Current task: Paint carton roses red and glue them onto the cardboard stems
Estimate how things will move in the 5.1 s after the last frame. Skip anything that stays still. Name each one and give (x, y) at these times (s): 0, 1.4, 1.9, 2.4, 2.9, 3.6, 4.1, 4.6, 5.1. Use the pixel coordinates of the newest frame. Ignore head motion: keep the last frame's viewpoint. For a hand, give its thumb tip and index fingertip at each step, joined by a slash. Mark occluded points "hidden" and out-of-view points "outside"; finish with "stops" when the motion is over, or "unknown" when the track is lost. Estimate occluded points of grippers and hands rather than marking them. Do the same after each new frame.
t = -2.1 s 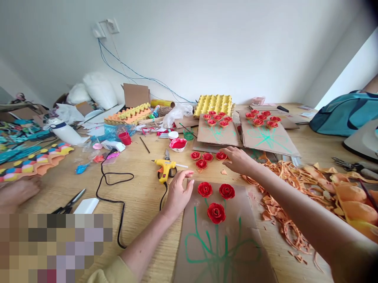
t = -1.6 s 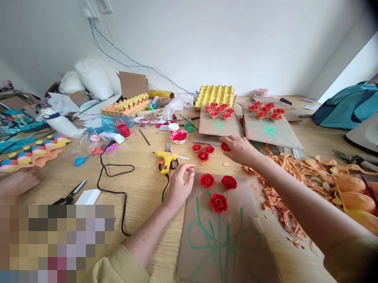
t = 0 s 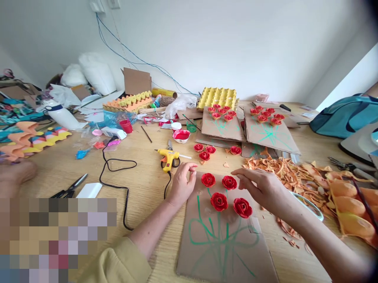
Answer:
red carton rose: (204, 156) (198, 196) stops
red carton rose: (210, 149) (210, 149) (210, 149) (210, 149) (210, 148) (208, 221) (210, 219) stops
left hand: (192, 172)/(197, 168) (185, 163)/(189, 167) (183, 162)/(188, 164) stops
right hand: (239, 175)/(231, 176) (200, 202)/(190, 192) (199, 203)/(188, 192) (204, 153)/(205, 145) (207, 152)/(208, 145) (212, 227)/(204, 212) (209, 229)/(205, 210) (209, 229)/(202, 214) (233, 157)/(236, 149)

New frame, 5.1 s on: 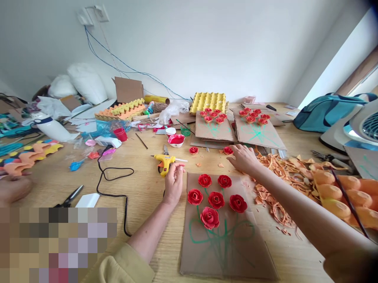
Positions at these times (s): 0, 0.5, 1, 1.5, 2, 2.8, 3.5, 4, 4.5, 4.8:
red carton rose: (227, 150) (228, 149) (238, 220) (229, 222) stops
red carton rose: (216, 200) (216, 200) (216, 200) (216, 200) (216, 200) (216, 200) (215, 195) (217, 192) (216, 194) (216, 195)
right hand: (227, 157)/(229, 150) (224, 153)/(226, 144) (238, 229)/(231, 208) (229, 232)/(222, 210) (221, 202)/(210, 190) (220, 198)/(212, 187) (220, 200)/(208, 188) (221, 197)/(211, 185) (219, 200)/(211, 188) (223, 195)/(216, 183)

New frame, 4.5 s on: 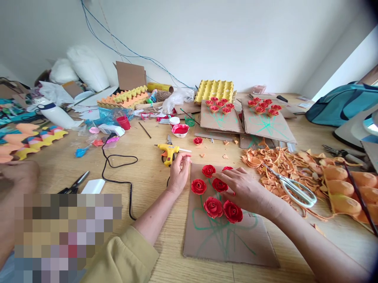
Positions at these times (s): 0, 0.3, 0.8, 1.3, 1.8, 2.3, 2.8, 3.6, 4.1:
red carton rose: (240, 193) (240, 193) (244, 195) (245, 195) (245, 194) (249, 189) (246, 193) (251, 195) (250, 195)
red carton rose: (213, 208) (213, 208) (213, 208) (213, 208) (215, 209) (214, 208) (213, 209) (205, 199) (211, 206)
left hand: (189, 157)/(191, 158) (189, 156)/(191, 158) (189, 156)/(190, 158) (193, 163)/(194, 161) (217, 225)/(223, 198) (214, 217)/(221, 199) (214, 222)/(220, 199) (207, 210)/(210, 189) (210, 215)/(216, 194)
right hand: (223, 191)/(215, 179) (228, 186)/(220, 174) (252, 199)/(245, 196) (245, 211)/(238, 195) (246, 203)/(238, 187) (249, 196)/(242, 182) (246, 200)/(239, 184) (255, 201)/(241, 195) (237, 220)/(228, 199)

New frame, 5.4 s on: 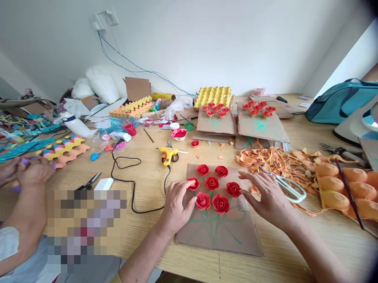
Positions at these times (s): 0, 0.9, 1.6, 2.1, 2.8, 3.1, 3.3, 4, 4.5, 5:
red carton rose: (233, 189) (235, 188) (238, 183) (233, 187) stops
left hand: (193, 197)/(196, 184) (190, 186)/(193, 174) (191, 185)/(195, 172) (191, 185)/(194, 173) (191, 185)/(193, 173) (189, 182)/(190, 173) (184, 180)/(187, 173) (181, 179)/(185, 177) (173, 175)/(176, 189) (166, 170)/(170, 183)
right hand: (241, 190)/(238, 178) (236, 194)/(230, 180) (238, 189)/(234, 176) (236, 194)/(229, 180) (236, 195)/(230, 177) (242, 188)/(238, 175) (247, 183)/(243, 176) (258, 178)/(255, 182) (270, 176)/(267, 175) (269, 176)/(263, 171)

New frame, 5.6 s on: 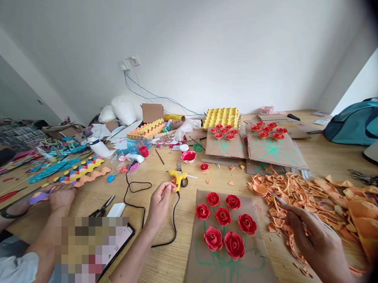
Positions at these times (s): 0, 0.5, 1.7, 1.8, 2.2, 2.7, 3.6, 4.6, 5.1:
yellow hot glue gun: (178, 177) (178, 177) hidden hidden (179, 177) (178, 177) (178, 176) (175, 176) (214, 187)
right hand: (289, 218)/(281, 209) (287, 217)/(278, 211) (280, 220)/(273, 216) (279, 220)/(272, 216) (288, 216)/(279, 211) (283, 218)/(275, 213) (291, 214)/(283, 210) (282, 217)/(274, 212) (259, 242)/(243, 223)

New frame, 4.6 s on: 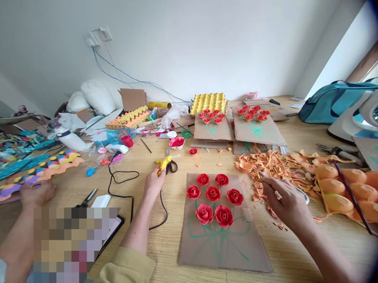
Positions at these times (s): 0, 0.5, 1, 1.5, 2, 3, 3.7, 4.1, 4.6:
yellow hot glue gun: (164, 163) (203, 165) (233, 176) (273, 190) (265, 190) (260, 188) (245, 205) (246, 207) (248, 209)
left hand: (163, 169)/(164, 174) (202, 192)/(199, 190) (266, 250)/(256, 233) (182, 176)/(184, 177) (195, 198)/(198, 183) (193, 197)/(197, 182) (194, 190)/(201, 182) (195, 192)/(204, 185) (196, 193)/(204, 185)
right hand: (265, 186)/(258, 183) (246, 207)/(231, 195) unknown

